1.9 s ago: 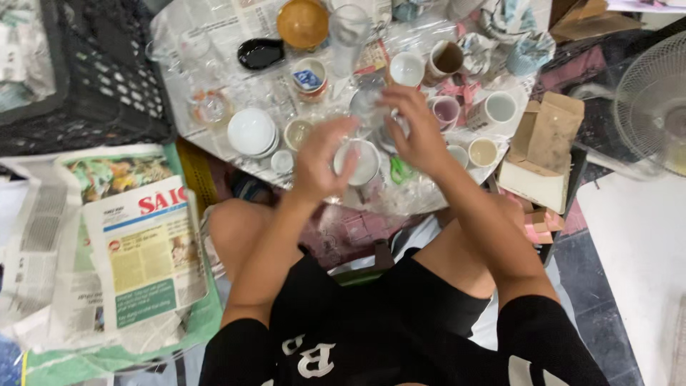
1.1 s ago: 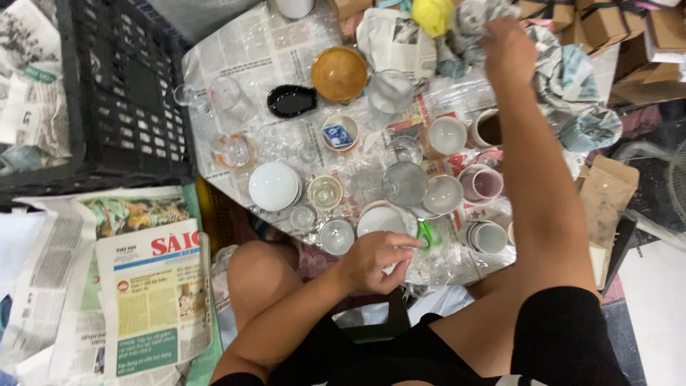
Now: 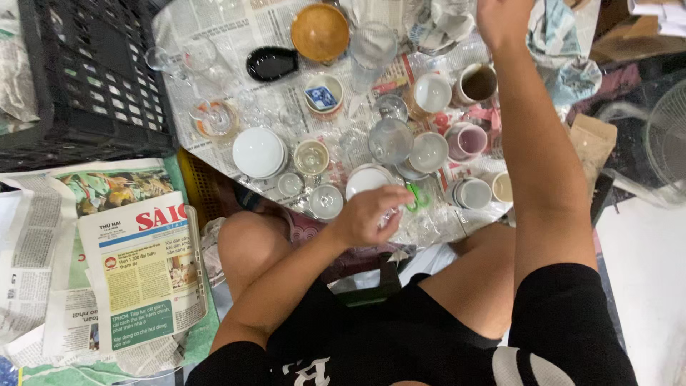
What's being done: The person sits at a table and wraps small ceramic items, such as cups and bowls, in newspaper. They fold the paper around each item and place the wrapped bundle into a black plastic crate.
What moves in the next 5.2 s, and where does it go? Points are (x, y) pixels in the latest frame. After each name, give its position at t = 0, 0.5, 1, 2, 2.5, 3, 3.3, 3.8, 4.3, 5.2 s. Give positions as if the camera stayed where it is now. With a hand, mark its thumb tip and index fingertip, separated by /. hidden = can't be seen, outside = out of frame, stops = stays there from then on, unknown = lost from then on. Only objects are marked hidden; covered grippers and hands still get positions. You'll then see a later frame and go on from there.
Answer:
newspaper sheet with red headline and photos: (456, 17) (460, 77) (381, 221) (379, 250) (386, 257) (371, 228) (382, 228) (371, 212) (299, 175) (245, 157)
light blue patterned bowl: hidden hidden hidden hidden hidden hidden hidden hidden (399, 214) (314, 6)
left hand: (399, 215)/(409, 198) (383, 206)/(383, 167) (361, 222)/(364, 175) (346, 213)/(383, 214) (358, 216)/(389, 218) (341, 211)/(367, 199) (356, 229)/(364, 199) (341, 210)/(363, 212) (243, 167)/(276, 149) (236, 156)/(262, 137)

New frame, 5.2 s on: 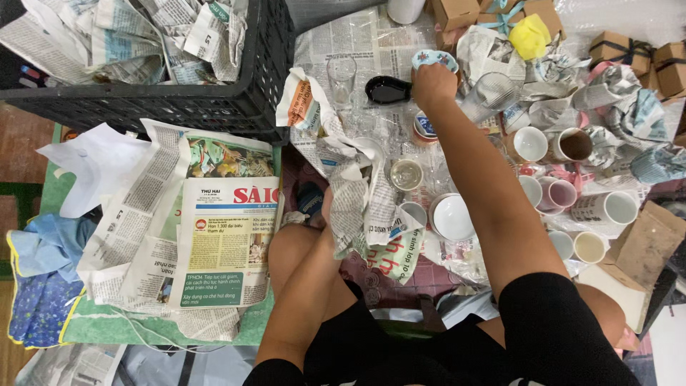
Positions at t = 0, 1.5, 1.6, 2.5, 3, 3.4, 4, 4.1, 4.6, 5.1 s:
newspaper sheet with red headline and photos: (354, 182) (474, 261) (469, 262) (465, 266) (435, 285) (426, 279) (448, 261) (445, 252) (441, 248) (419, 245)
light blue patterned bowl: (434, 62) hidden hidden hidden hidden (441, 116) (441, 116) (441, 116) (441, 116) hidden
left hand: (340, 177)/(367, 166) (435, 273)/(464, 262) (424, 257)/(439, 241) (429, 260)/(425, 247) (397, 253)/(394, 239) (385, 265)/(387, 248) (394, 302)/(390, 280) (387, 295)/(382, 286) (390, 252)/(385, 236) (369, 235)/(365, 227)
right hand: (414, 73)/(424, 81) (494, 263)/(491, 247) (521, 261)/(514, 238) (489, 264)/(512, 240) (470, 279)/(486, 267) (474, 257)/(473, 258) (517, 254)/(513, 254) (521, 250)/(518, 249) (509, 251)/(505, 251) (468, 270)/(474, 265)

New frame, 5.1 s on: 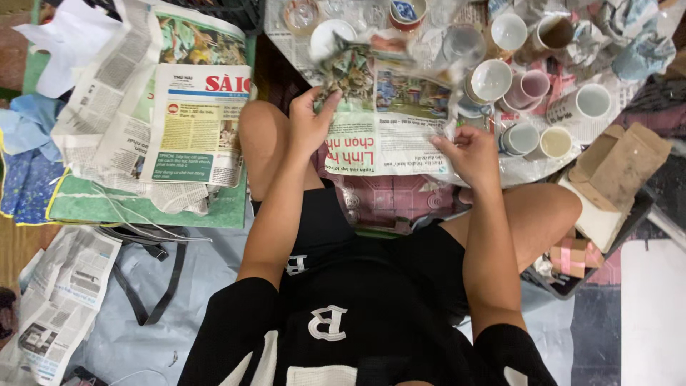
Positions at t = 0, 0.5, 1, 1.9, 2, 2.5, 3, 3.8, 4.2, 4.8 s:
newspaper sheet with red headline and photos: (388, 113) (401, 141) (411, 150) (404, 169) (406, 164) (419, 165) (429, 163) (409, 182) (406, 124) (404, 130)
left hand: (338, 95)/(336, 93) (347, 116)/(347, 108) (334, 125)/(347, 128) (413, 158)/(407, 145) (413, 157)/(408, 147) (396, 151)/(394, 145) (379, 144)/(367, 141) (402, 159)/(384, 159) (376, 112)/(374, 109) (388, 134)/(387, 125)
right hand: (436, 141)/(443, 140) (456, 119)/(462, 119) (474, 139)/(463, 133) (433, 150)/(449, 134) (423, 157)/(437, 132) (454, 129)/(454, 126) (492, 122)/(484, 119) (442, 133)/(442, 137) (421, 146)/(447, 104) (429, 134)/(426, 129)

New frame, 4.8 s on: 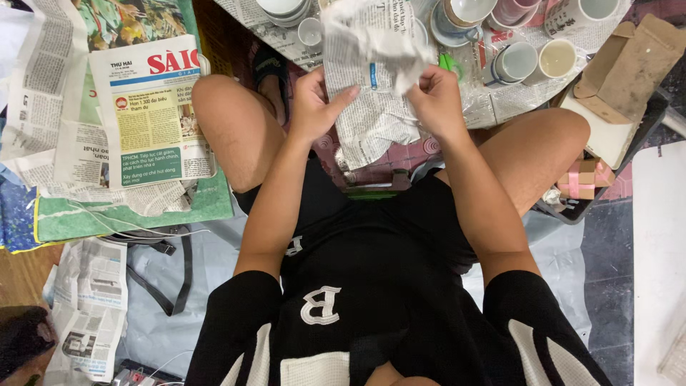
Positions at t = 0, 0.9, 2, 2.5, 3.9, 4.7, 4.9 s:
newspaper sheet with red headline and photos: (373, 80) (373, 100) (382, 119) (375, 135) (385, 101) (375, 115) (371, 121)
left hand: (354, 89)/(352, 78) (341, 92)/(345, 61) (358, 97)/(350, 105) (367, 101)/(365, 96) (350, 94)/(354, 91) (356, 103)/(359, 93) (362, 114)/(360, 102)
right hand: (402, 81)/(399, 75) (390, 89)/(398, 55) (400, 79)/(402, 73) (385, 89)/(387, 89) (397, 93)/(404, 79) (385, 108)/(374, 76) (379, 112)/(378, 72)

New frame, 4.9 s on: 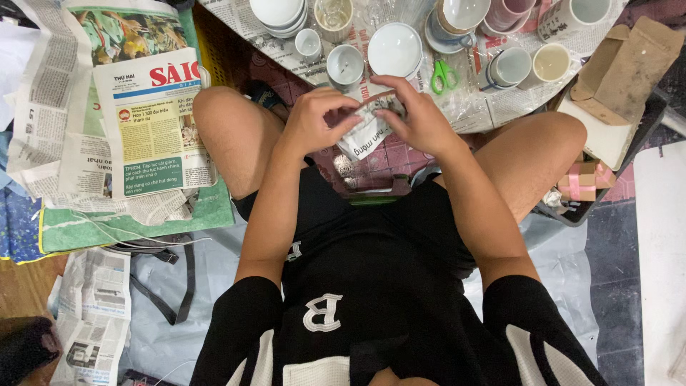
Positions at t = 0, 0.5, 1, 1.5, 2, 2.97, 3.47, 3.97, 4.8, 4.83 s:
newspaper sheet with red headline and photos: (368, 127) (377, 124) (370, 98) (364, 110) (346, 114) outside outside hidden hidden hidden
left hand: (359, 120)/(357, 108) (368, 120)/(365, 114) (360, 98)/(358, 83) (343, 98)/(353, 105) (324, 110)/(323, 95) outside outside outside (388, 3)/outside (393, 11)/outside
right hand: (376, 117)/(374, 78) (382, 111)/(384, 102) (378, 99)/(378, 85) (392, 103)/(382, 108) (354, 112)/(358, 80) (258, 112)/(248, 73) (229, 130)/(213, 89) (216, 157)/(197, 115) outside outside

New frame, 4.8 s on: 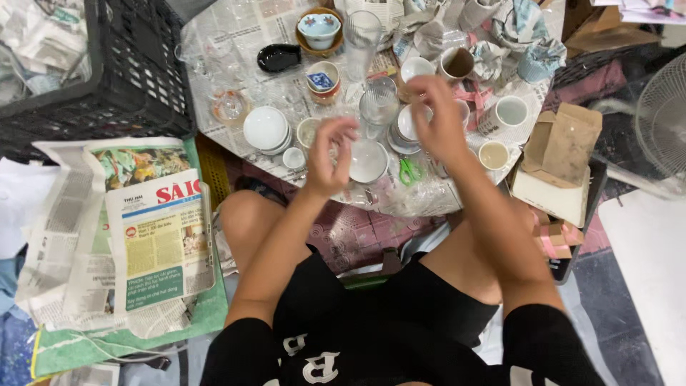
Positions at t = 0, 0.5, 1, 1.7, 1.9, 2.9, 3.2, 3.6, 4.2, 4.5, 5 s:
newspaper-wrapped bundle with blue lettering: (432, 36) (426, 28) (401, 75) (354, 160) (346, 153) (368, 184) (365, 192) (366, 196) (360, 184) (365, 201) (385, 176)
left hand: (348, 141)/(350, 120) (364, 158)/(365, 140) (362, 154)/(357, 134) (337, 185)/(340, 141) (309, 171)/(334, 148) (343, 165)/(367, 163) (348, 159)/(377, 164) (354, 159)/(380, 167) (333, 152)/(367, 154) (315, 166)/(348, 164) (362, 169)/(385, 173)
right hand: (416, 104)/(410, 89) (435, 40)/(438, 14) unknown

